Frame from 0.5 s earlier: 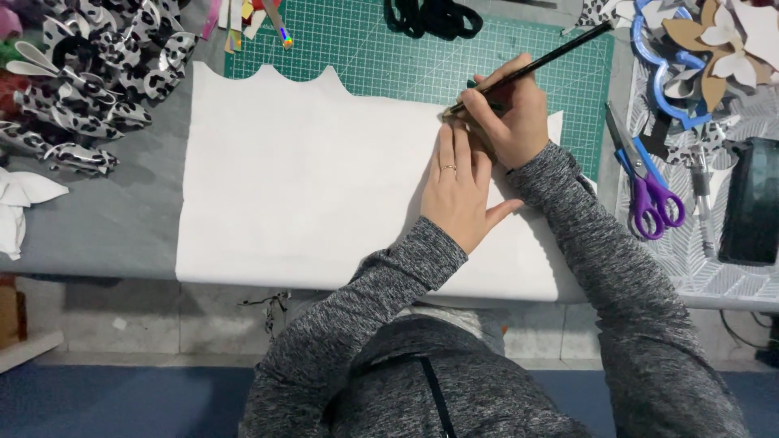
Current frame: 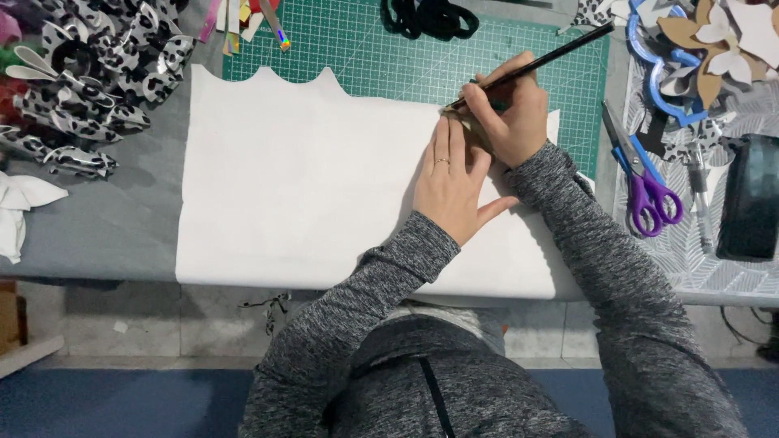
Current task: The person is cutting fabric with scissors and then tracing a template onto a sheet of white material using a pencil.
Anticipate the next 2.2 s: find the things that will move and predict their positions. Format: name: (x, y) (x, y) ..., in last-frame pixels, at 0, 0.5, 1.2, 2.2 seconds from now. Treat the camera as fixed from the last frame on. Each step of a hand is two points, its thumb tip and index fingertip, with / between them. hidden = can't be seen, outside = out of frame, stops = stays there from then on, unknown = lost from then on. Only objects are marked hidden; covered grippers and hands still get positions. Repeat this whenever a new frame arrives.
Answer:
black pencil: (527, 68) (535, 79) (553, 86) (619, 90)
left hand: (514, 198)/(474, 142) (515, 201)/(475, 142) (513, 202)/(475, 147) (474, 150)/(448, 118)
right hand: (470, 88)/(489, 80) (474, 91)/(499, 82) (491, 90)/(514, 87) (548, 80)/(568, 83)

